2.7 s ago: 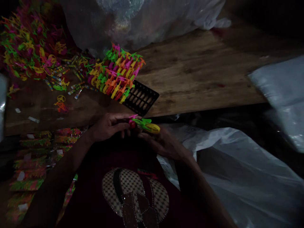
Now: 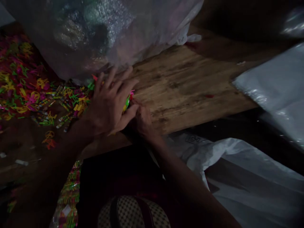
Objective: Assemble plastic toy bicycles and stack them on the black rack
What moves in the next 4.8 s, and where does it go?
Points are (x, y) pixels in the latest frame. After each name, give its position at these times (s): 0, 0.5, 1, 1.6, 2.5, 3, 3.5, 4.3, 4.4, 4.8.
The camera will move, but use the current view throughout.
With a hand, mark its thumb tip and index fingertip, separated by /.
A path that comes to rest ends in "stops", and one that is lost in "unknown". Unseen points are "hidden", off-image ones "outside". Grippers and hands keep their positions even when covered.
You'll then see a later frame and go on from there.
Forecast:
pink toy bicycle with yellow wheel: hidden hidden hidden hidden hidden hidden (39, 111) (48, 128) (48, 129) (51, 124)
wrapped candy stick: hidden hidden hidden hidden (49, 137) (56, 134) (58, 134) (62, 128) (62, 127) (64, 124)
wrapped candy stick: hidden hidden hidden hidden (52, 138) (62, 134) (64, 135) (67, 129) (68, 129) (69, 126)
left hand: (133, 106)/(137, 82) (132, 110)/(138, 82) (36, 141)/(33, 139) (42, 128)/(44, 127) (46, 140)/(53, 137) (35, 117)/(33, 111) (39, 118)/(34, 118) (44, 130)/(49, 130) (44, 131)/(49, 128) (47, 124)/(53, 127)

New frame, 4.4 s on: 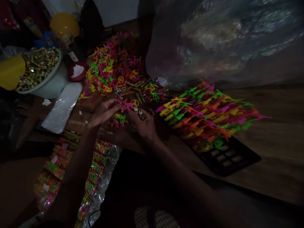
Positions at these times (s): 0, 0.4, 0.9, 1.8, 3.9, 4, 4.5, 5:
green toy bicycle with yellow and pink wheels: (121, 119) (121, 119) (121, 119) (121, 119) (121, 119) (121, 119) (134, 136) (135, 135)
pink toy bicycle with yellow wheel: (127, 105) (132, 103) (129, 100) (125, 121) (93, 102) stops
wrapped candy stick: (137, 109) (139, 108) (134, 107) (132, 120) (101, 103) stops
wrapped candy stick: (140, 113) (143, 111) (139, 113) (147, 124) (147, 139) (148, 140) (155, 134) (144, 134)
left hand: (123, 106)/(123, 105) (127, 100)/(126, 105) (126, 104)/(125, 105) (126, 119)/(126, 118) (98, 108)/(89, 103) (108, 121)/(105, 105) (135, 134)/(135, 132) (135, 132)/(136, 132)

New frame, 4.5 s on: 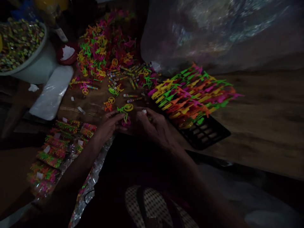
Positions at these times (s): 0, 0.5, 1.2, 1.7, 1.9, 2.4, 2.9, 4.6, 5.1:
green toy bicycle with yellow and pink wheels: (125, 115) (127, 114) (130, 122) (133, 123) (135, 121) (139, 128) (209, 139) hidden hidden
wrapped candy stick: (145, 113) (136, 115) (138, 122) (137, 123) (140, 121) (141, 129) hidden hidden hidden
left hand: (126, 115)/(127, 114) (127, 114)/(127, 114) (133, 120)/(132, 121) (136, 123)/(133, 121) (136, 120)/(134, 118) (141, 125)/(138, 122) (191, 133)/(191, 112) (223, 113)/(220, 104) (218, 113)/(228, 98)
right hand: (136, 115)/(132, 114) (133, 117)/(131, 115) (136, 123)/(131, 122) (140, 126)/(133, 126) (140, 124)/(136, 125) (143, 131)/(137, 124) (201, 141)/(195, 137) unknown

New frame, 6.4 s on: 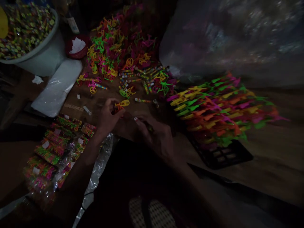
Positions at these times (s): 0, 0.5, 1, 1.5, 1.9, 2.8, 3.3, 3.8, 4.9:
orange toy bicycle with yellow and pink wheels: (121, 106) (143, 125) (154, 130) (154, 131) (154, 137) (159, 135) (186, 157) (224, 172) (297, 123)
wrapped candy stick: (141, 122) (157, 130) (167, 131) (167, 134) (166, 140) (165, 136) hidden hidden hidden
left hand: (125, 111)/(118, 104) (145, 124)/(140, 124) (155, 128)/(149, 128) (155, 129)/(148, 129) (161, 135)/(152, 133) (167, 134)/(158, 133) (173, 156)/(173, 140) (216, 167)/(197, 148) (259, 113)/outside
right hand: (138, 125)/(134, 120) (150, 131)/(145, 125) (162, 132)/(155, 127) (163, 136)/(156, 131) (160, 141)/(154, 137) (164, 141)/(158, 132) (186, 165)/(171, 155) (205, 177)/(192, 174) (269, 124)/(246, 124)

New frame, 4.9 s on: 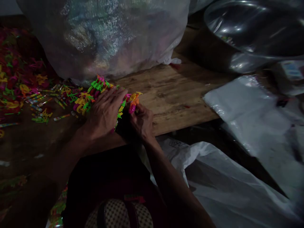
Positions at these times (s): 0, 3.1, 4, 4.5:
yellow and green toy bicycle: (42, 117) hidden (26, 135) (43, 137)
wrapped candy stick: hidden hidden (65, 136) (58, 142)
left hand: (116, 107)/(126, 93) (48, 120)/(49, 116) (33, 142)/(43, 139) (49, 147)/(53, 145)
right hand: (128, 107)/(125, 110) (72, 158)/(67, 148) (60, 141)/(62, 136) (54, 148)/(52, 140)

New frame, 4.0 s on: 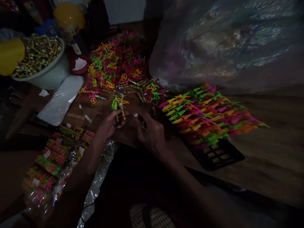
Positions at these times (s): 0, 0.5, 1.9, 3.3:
yellow and green toy bicycle: (119, 103) (134, 110) (288, 182) hidden
wrapped candy stick: (122, 113) hidden (193, 135) (237, 159)
left hand: (125, 110)/(125, 112) (140, 120)/(133, 120) (229, 145)/(229, 138) (252, 168)/(261, 141)
right hand: (136, 120)/(134, 117) (140, 123)/(134, 116) (239, 168)/(233, 176) (207, 147)/(201, 146)

